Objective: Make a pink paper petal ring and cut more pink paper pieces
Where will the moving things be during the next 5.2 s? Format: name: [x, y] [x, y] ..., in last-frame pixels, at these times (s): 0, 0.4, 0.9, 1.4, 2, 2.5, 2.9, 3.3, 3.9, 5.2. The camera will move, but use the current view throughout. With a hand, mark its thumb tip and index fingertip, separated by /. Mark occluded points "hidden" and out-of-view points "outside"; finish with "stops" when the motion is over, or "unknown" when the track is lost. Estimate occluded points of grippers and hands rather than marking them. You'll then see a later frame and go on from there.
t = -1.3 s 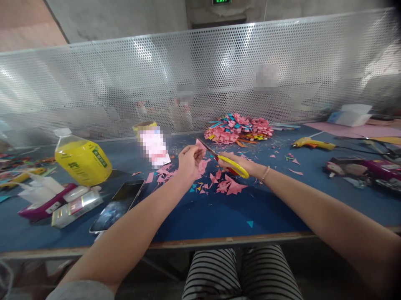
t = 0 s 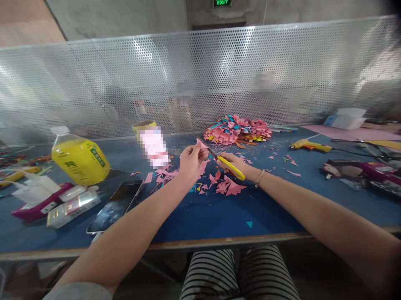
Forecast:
yellow and red handled scissors: [224, 163] [225, 162] [224, 161] [224, 161] [224, 160] [230, 164] [230, 170] [243, 164] [254, 163] [254, 163]
folded pink paper petal: [201, 145] [201, 145] [201, 145] [203, 146] [205, 147] [206, 149] [209, 151] [210, 153] [215, 153] [215, 155]
left hand: [200, 144]/[202, 149] [200, 144]/[202, 148] [199, 143]/[200, 149] [202, 144]/[203, 150] [204, 145]/[204, 151] [206, 146]/[205, 151] [207, 150]/[207, 152] [210, 151]/[209, 151] [214, 153]/[212, 152] [215, 155]/[212, 153]
right hand: [214, 163]/[222, 164] [215, 164]/[222, 164] [215, 164]/[222, 164] [215, 162]/[222, 164] [215, 161]/[221, 163] [224, 161]/[228, 153] [228, 165]/[218, 161] [241, 157]/[233, 155] [221, 151]/[221, 156] [218, 156]/[212, 151]

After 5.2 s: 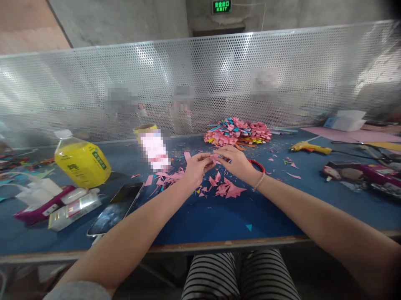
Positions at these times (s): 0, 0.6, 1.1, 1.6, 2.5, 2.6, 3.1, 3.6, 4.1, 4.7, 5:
right hand: [218, 158]/[212, 154] [218, 158]/[213, 157] [219, 158]/[215, 160] [218, 157]/[216, 157] [220, 157]/[217, 160] [221, 157]/[217, 160] [222, 160]/[215, 161] [222, 161]/[214, 163] [219, 155]/[218, 157] [219, 157]/[221, 163] [218, 160]/[220, 166]

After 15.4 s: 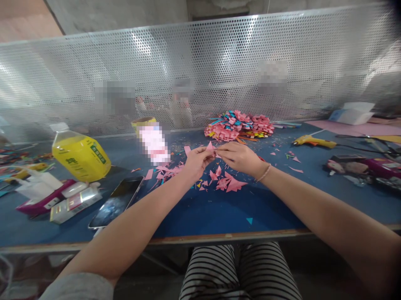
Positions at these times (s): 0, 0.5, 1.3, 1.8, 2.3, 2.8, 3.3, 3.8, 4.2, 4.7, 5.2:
folded pink paper petal: [211, 148] [210, 148] [215, 150] [217, 150] [217, 150] [216, 157] [216, 151] stops
right hand: [222, 156]/[214, 156] [223, 157]/[215, 157] [220, 155]/[225, 162] [222, 153]/[227, 160] [222, 153]/[226, 158] [221, 159]/[223, 162] [221, 153]/[221, 154] stops

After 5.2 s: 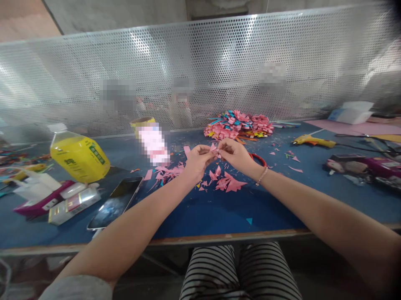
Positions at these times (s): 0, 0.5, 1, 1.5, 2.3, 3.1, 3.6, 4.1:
right hand: [219, 153]/[220, 151] [220, 152]/[220, 152] [220, 151]/[218, 152] [221, 153]/[214, 153] [224, 156]/[215, 153] [216, 152]/[222, 161] stops

